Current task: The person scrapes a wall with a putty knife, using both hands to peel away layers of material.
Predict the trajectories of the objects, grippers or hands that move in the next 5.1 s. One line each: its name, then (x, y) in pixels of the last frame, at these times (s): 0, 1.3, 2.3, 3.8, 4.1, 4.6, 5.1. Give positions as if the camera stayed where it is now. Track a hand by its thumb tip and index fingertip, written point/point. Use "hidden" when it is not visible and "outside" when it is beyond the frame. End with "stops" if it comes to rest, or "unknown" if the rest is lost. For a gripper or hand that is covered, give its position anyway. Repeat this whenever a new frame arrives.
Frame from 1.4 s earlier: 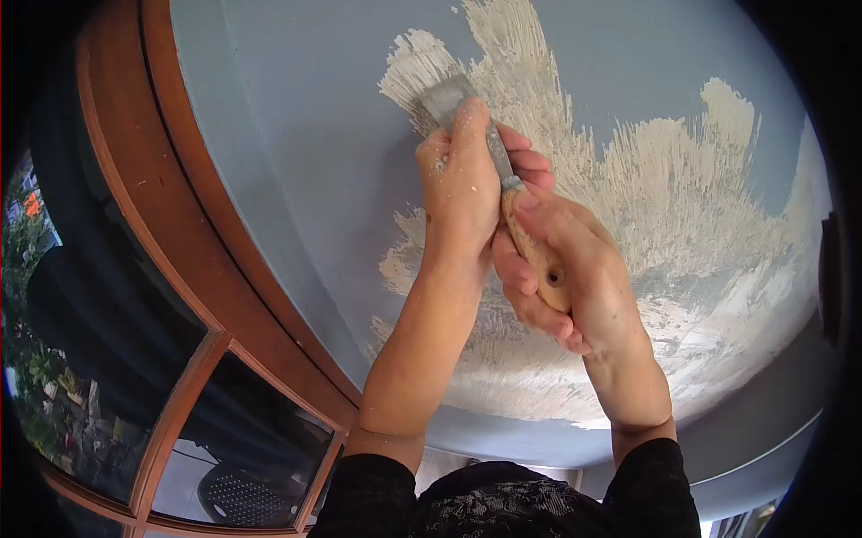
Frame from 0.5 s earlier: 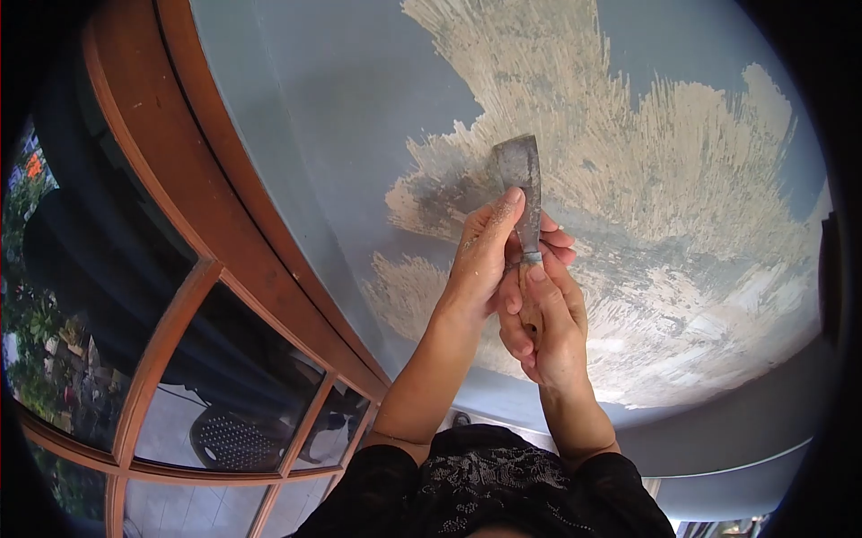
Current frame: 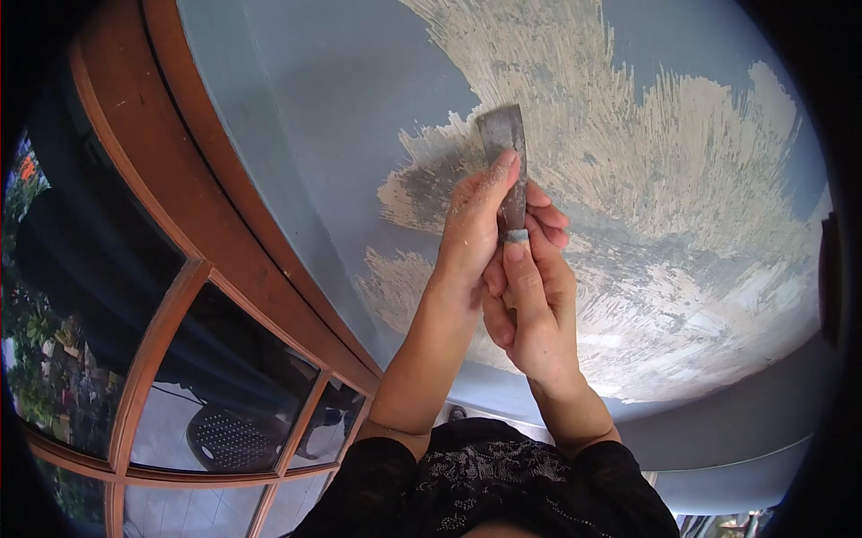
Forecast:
putty knife with wooden handle: (515, 215) (516, 194) (499, 165) (523, 202) (517, 188) (517, 190) (501, 160)
left hand: (509, 150)/(534, 198) (502, 130)/(540, 185) (480, 101)/(522, 153) (510, 129)/(548, 184) (508, 119)/(538, 169) (504, 118)/(542, 170) (479, 90)/(527, 140)
right hand: (518, 245)/(498, 209) (519, 226)/(495, 230) (502, 196)/(484, 214) (528, 233)/(500, 240) (521, 220)/(498, 232) (522, 222)/(495, 223) (506, 194)/(482, 200)

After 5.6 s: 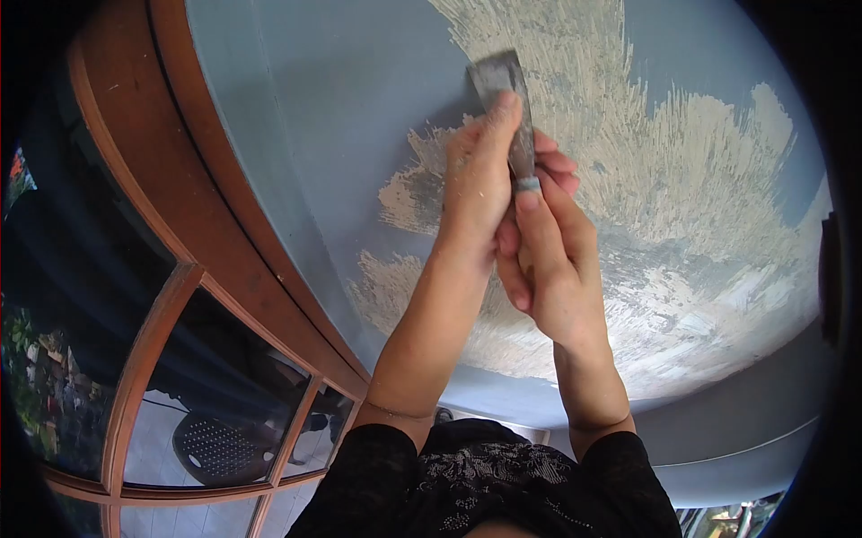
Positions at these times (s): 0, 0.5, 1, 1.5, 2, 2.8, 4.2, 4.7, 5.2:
putty knife with wooden handle: (523, 163) (545, 212) (534, 187) (533, 183) (531, 193) (522, 187) (516, 153) (520, 130) (535, 165)
left hand: (508, 94)/(541, 147) (542, 160)/(570, 211) (530, 132)/(557, 189) (521, 126)/(558, 184) (517, 133)/(556, 194) (507, 129)/(545, 189) (511, 95)/(536, 154) (493, 75)/(545, 130) (524, 106)/(561, 163)
right hand: (529, 195)/(502, 200) (551, 246)/(532, 206) (537, 221)/(520, 185) (543, 217)/(522, 179) (534, 227)/(526, 181) (525, 223)/(525, 175) (521, 185)/(506, 150) (527, 171)/(514, 132) (546, 200)/(531, 159)

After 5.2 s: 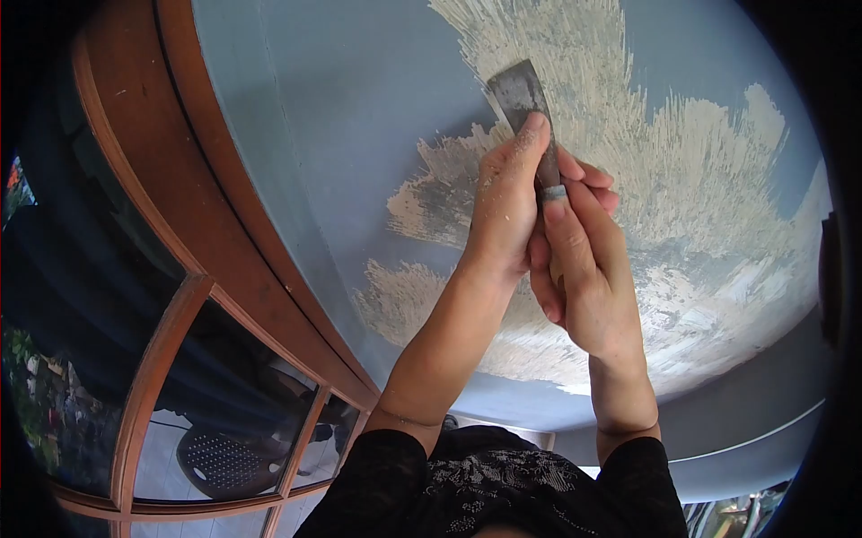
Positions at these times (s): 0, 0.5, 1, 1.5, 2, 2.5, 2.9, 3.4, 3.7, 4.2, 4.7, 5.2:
putty knife with wooden handle: (547, 172) (543, 150) (522, 111) (555, 156) (558, 131) (555, 111) (555, 114) (545, 91) (547, 91) (546, 104) (535, 102) (511, 82)
left hand: (536, 116)/(570, 170) (527, 96)/(564, 148) (491, 61)/(547, 110) (540, 100)/(582, 151) (541, 72)/(583, 113) (528, 49)/(568, 81) (520, 52)/(568, 89) (508, 40)/(558, 72) (512, 37)/(559, 68) (508, 48)/(562, 79) (499, 47)/(554, 75) (474, 30)/(526, 57)
right hand: (559, 205)/(542, 167) (555, 180)/(536, 149) (536, 141)/(511, 147) (555, 233)/(572, 170) (579, 201)/(579, 130) (594, 179)/(578, 110) (596, 186)/(575, 115) (593, 161)/(567, 97) (599, 159)/(573, 92) (590, 172)/(569, 105) (579, 169)/(558, 106) (555, 142)/(534, 79)

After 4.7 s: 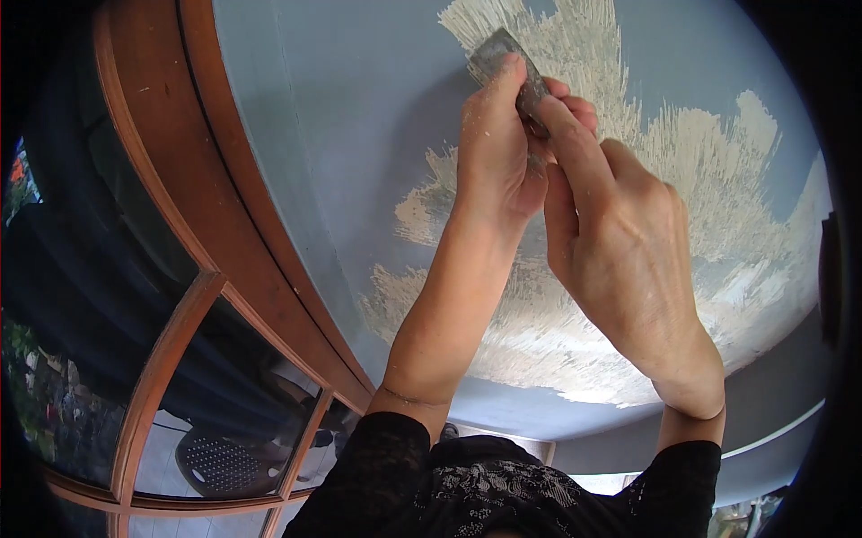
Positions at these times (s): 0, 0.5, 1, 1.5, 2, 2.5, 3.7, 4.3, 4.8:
putty knife with wooden handle: (536, 114) (515, 96) (546, 148) (561, 172) (564, 180) (552, 158) (548, 152) (553, 155) (561, 158)
left hand: (504, 63)/(554, 89) (481, 46)/(529, 73) (525, 97)/(564, 137) (523, 117)/(568, 164) (533, 121)/(567, 164) (515, 105)/(561, 147) (508, 97)/(556, 137) (511, 98)/(559, 138) (518, 99)/(563, 140)
right hand: (577, 176)/(557, 118) (554, 152)/(536, 94) (573, 206)/(565, 134) (569, 229)/(555, 158) (577, 246)/(557, 180) (572, 218)/(547, 157) (570, 217)/(545, 155) (573, 216)/(549, 156) (579, 215)/(560, 156)

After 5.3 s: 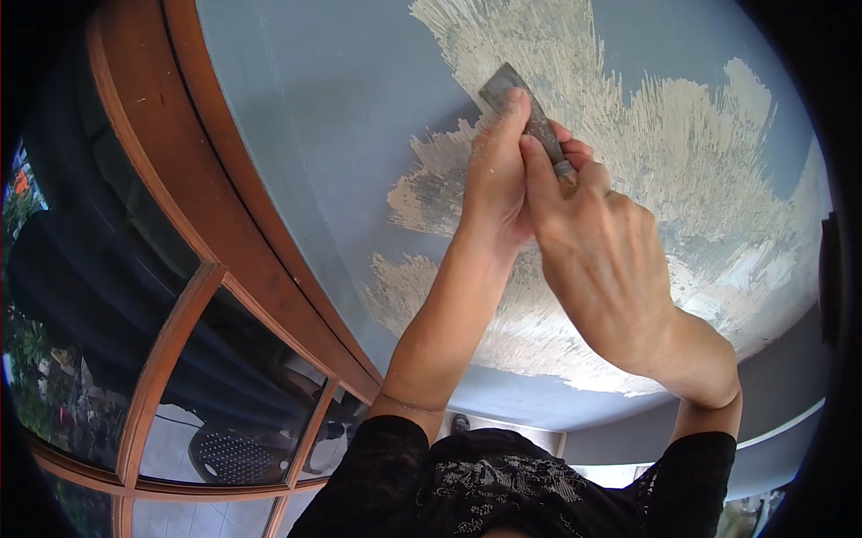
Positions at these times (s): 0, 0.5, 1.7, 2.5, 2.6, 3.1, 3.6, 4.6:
putty knife with wooden handle: (552, 148) (519, 114) (454, 230) (436, 216) (443, 223) (441, 227) (427, 205) (432, 216)
left hand: (504, 91)/(549, 128) (472, 68)/(526, 106) (428, 176)/(458, 205) (412, 162)/(442, 193) (419, 167)/(448, 199) (416, 172)/(445, 202) (402, 153)/(432, 184) (409, 161)/(439, 192)
right hand: (576, 202)/(555, 148) (552, 173)/(524, 124) (469, 264)/(470, 233) (453, 251)/(455, 218) (459, 259)/(459, 226) (459, 261)/(457, 226) (445, 242)/(443, 209) (452, 250)/(447, 221)

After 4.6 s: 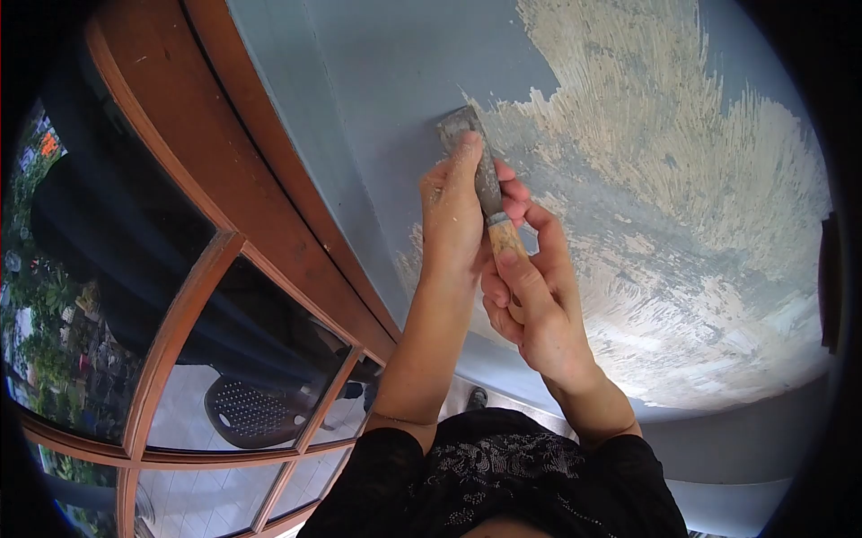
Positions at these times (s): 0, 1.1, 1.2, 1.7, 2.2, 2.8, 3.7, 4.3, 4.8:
putty knife with wooden handle: (490, 200) (477, 175) (494, 206) (487, 193) (470, 172) (499, 215) (492, 209) (480, 194) (481, 185)
left hand: (468, 130)/(501, 171) (448, 103)/(486, 146) (473, 132)/(505, 175) (465, 119)/(496, 164) (448, 101)/(483, 146) (476, 146)/(509, 189) (477, 140)/(510, 168) (469, 126)/(492, 160) (462, 114)/(489, 144)
right hand: (510, 246)/(506, 208) (496, 221)/(492, 185) (510, 251)/(508, 213) (501, 236)/(500, 201) (488, 218)/(486, 183) (512, 265)/(516, 220) (513, 224)/(489, 181) (490, 209)/(477, 244) (496, 198)/(486, 237)

